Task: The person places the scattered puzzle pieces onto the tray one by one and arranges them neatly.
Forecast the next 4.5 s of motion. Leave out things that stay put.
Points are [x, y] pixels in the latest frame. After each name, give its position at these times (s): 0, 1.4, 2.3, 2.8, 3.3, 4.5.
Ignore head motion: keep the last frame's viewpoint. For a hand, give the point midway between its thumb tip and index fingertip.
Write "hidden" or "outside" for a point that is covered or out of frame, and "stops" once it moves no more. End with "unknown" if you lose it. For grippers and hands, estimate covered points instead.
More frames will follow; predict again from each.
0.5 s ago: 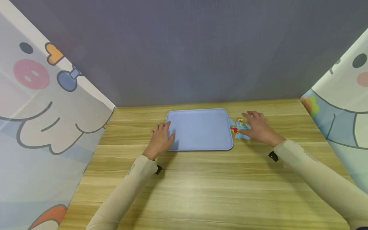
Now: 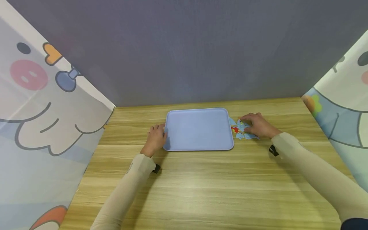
yellow and blue puzzle piece: [240, 123] [229, 119] [205, 120] [195, 123] [187, 121] [176, 122]
right hand: [245, 125] [230, 121] [205, 125] [195, 127] [186, 126] [174, 125]

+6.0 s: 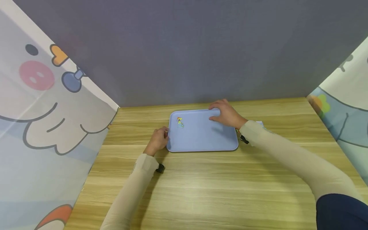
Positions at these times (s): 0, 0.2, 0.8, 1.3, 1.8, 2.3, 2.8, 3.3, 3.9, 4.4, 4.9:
wide light blue puzzle piece: [245, 126] [245, 126] [245, 126] [245, 126] [245, 126] [245, 127] [245, 125] [242, 121] [222, 119] [207, 121] [197, 123]
right hand: [210, 114] [217, 114] [236, 118] [246, 124] [247, 128] [246, 128] [245, 127] [243, 123] [223, 121] [207, 122] [196, 125]

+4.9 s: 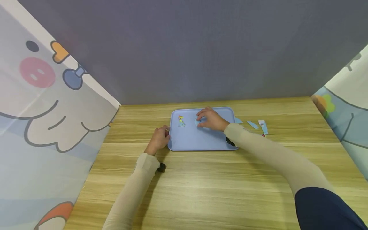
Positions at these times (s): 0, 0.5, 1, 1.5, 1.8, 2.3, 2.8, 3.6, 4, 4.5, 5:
wide light blue puzzle piece: [198, 122] [192, 122] stops
right hand: [198, 124] [190, 126] [189, 124] [190, 123] [195, 121] [208, 118] [228, 114] [254, 121] [248, 128] [242, 131] [244, 130]

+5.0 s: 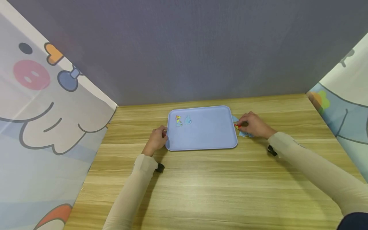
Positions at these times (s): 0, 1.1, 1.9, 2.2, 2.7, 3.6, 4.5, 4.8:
red puzzle piece: [237, 127] [217, 119] [199, 120] [197, 119] stops
right hand: [240, 128] [219, 123] [201, 122] [198, 121] [196, 120] [200, 116] [219, 114] [229, 113]

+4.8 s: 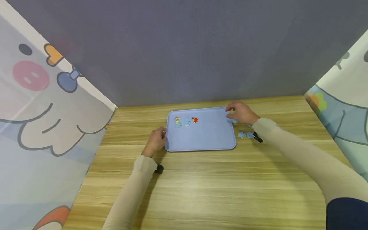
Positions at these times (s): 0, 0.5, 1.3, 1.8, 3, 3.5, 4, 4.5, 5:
narrow light blue puzzle piece: [248, 124] [248, 124] [248, 124] [249, 125] [231, 118] [218, 117] [209, 118] [204, 119] [204, 120]
right hand: [228, 114] [236, 115] [250, 124] [250, 126] [232, 119] [217, 118] [208, 119] [204, 120] [204, 121]

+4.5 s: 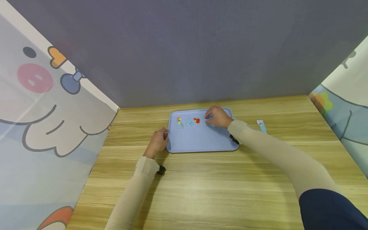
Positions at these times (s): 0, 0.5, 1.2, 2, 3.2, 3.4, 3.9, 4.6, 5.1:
right hand: [206, 121] [206, 122] [206, 120] [224, 116] [257, 125] [260, 127] [265, 130] [266, 130] [265, 127]

